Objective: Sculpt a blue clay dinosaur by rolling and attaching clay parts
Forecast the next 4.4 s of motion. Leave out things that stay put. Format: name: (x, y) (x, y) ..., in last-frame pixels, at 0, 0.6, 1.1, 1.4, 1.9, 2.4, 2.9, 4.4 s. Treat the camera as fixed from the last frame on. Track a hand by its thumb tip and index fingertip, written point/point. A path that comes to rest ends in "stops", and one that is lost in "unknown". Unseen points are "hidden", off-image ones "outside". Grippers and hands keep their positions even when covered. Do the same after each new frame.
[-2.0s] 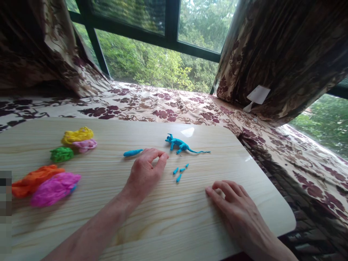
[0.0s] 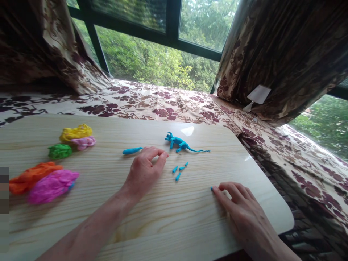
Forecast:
small blue clay bead: (212, 189) (210, 185) (209, 181) (197, 172) (186, 169) stops
left hand: (166, 155)/(168, 158) (167, 155)/(168, 158) (164, 154)/(167, 157) (162, 154)/(165, 157) (142, 140)/(146, 140) (145, 144)/(148, 143) (145, 143)/(147, 143) (167, 156)/(171, 157)
right hand: (230, 204)/(212, 188) (230, 200)/(213, 185) (216, 182)/(211, 181) (202, 173)/(198, 174) (194, 166)/(187, 166) (187, 146)/(183, 139) (193, 143)/(187, 140) (175, 161)/(170, 162)

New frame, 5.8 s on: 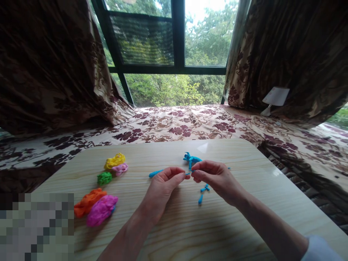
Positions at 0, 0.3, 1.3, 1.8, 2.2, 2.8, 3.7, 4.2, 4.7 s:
small blue clay cone: (190, 174) (213, 183) (239, 209) (241, 214) (241, 217) (240, 221) (239, 227) (242, 227) (237, 220)
right hand: (195, 173)/(191, 170) (214, 184)/(211, 181) (261, 227)/(238, 208) (262, 232)/(240, 211) (265, 235)/(239, 213) (261, 235)/(238, 214) (263, 250)/(240, 226) (267, 239)/(240, 216) (263, 243)/(241, 222)

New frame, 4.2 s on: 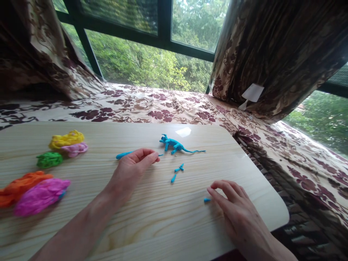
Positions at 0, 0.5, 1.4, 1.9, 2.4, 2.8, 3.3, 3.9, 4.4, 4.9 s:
small blue clay cone: (207, 200) (204, 195) (194, 182) (191, 166) stops
small tapered blue clay piece: (160, 155) (160, 155) (158, 153) (157, 156) (158, 157) (158, 156) hidden hidden (209, 188) (207, 192)
left hand: (157, 154)/(158, 156) (158, 154)/(158, 156) (155, 152)/(158, 156) (155, 154)/(158, 156) (156, 157)/(161, 155) (156, 157)/(161, 156) (156, 155)/(161, 158) (160, 157)/(162, 161) stops
right hand: (225, 207)/(207, 191) (222, 211)/(207, 196) (195, 174)/(192, 177) (191, 168)/(187, 167) (161, 162)/(158, 162) (161, 159)/(152, 155) (200, 184)/(193, 185) (213, 189)/(204, 188) (225, 201)/(209, 187) (220, 211)/(205, 195)

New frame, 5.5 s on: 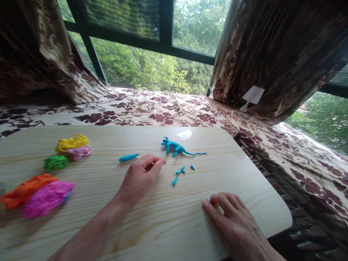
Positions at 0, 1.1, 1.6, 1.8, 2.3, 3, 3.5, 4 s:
small tapered blue clay piece: (208, 200) (212, 206) (209, 206) (212, 210) (212, 211) (205, 191) (193, 173) (193, 173)
left hand: (165, 160)/(167, 165) (166, 161)/(168, 164) (166, 162)/(168, 165) (165, 162)/(168, 165) (167, 163)/(169, 166) (160, 158)/(162, 160) (144, 149)/(147, 148) (138, 147)/(139, 143)
right hand: (221, 216)/(205, 201) (227, 218)/(211, 202) (226, 224)/(212, 206) (228, 223)/(213, 206) (229, 224)/(213, 208) (209, 191)/(204, 191) (200, 164)/(193, 163) (197, 148)/(192, 146)

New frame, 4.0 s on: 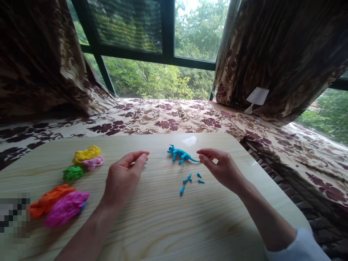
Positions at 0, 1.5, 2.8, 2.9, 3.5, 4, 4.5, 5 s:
blue clay dinosaur: (181, 154) (146, 157) (171, 177) (171, 178) (173, 179) (172, 178) (172, 180) (171, 181)
small blue clay cone: (199, 175) (199, 175) (177, 162) (176, 162) (175, 162) (174, 162) hidden hidden
left hand: (146, 156)/(146, 153) (139, 152)/(142, 147) (166, 162)/(174, 162) (166, 162)/(175, 161) (167, 163)/(177, 162) (168, 163)/(175, 164) (169, 163)/(176, 165) (168, 163)/(179, 165)
right hand: (202, 156)/(197, 153) (200, 164)/(197, 167) (179, 164)/(177, 163) (179, 165)/(176, 163) (179, 167)/(175, 162) (181, 168)/(173, 162) (183, 170)/(173, 164) (182, 172)/(174, 167)

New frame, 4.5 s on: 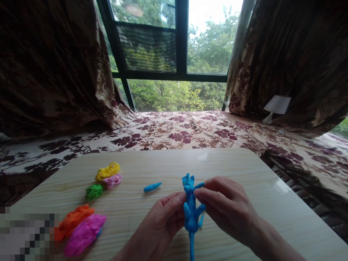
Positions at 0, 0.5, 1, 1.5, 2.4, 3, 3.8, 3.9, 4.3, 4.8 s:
blue clay dinosaur: (191, 207) (189, 209) (190, 211) (191, 213) (189, 216) (188, 214) (174, 197) (173, 197) (175, 190) (174, 195)
small tapered blue clay piece: (228, 215) (228, 215) (228, 215) (228, 215) (228, 215) (228, 215) (228, 215) (228, 215) (228, 215) (212, 202)
left hand: (190, 193)/(198, 195) (189, 192)/(200, 194) (189, 192)/(200, 194) (189, 196)/(199, 203) (187, 197)/(195, 209) (187, 196)/(198, 199) (170, 187)/(178, 185) (170, 187)/(176, 185) (172, 187)/(176, 181) (169, 187)/(174, 186)
right hand: (206, 202)/(195, 195) (204, 204)/(194, 196) (206, 199)/(196, 196) (206, 203)/(196, 202) (206, 206)/(194, 205) (205, 205)/(194, 200) (218, 179)/(212, 176) (219, 182)/(215, 182) (240, 211)/(234, 207) (221, 201)/(219, 204)

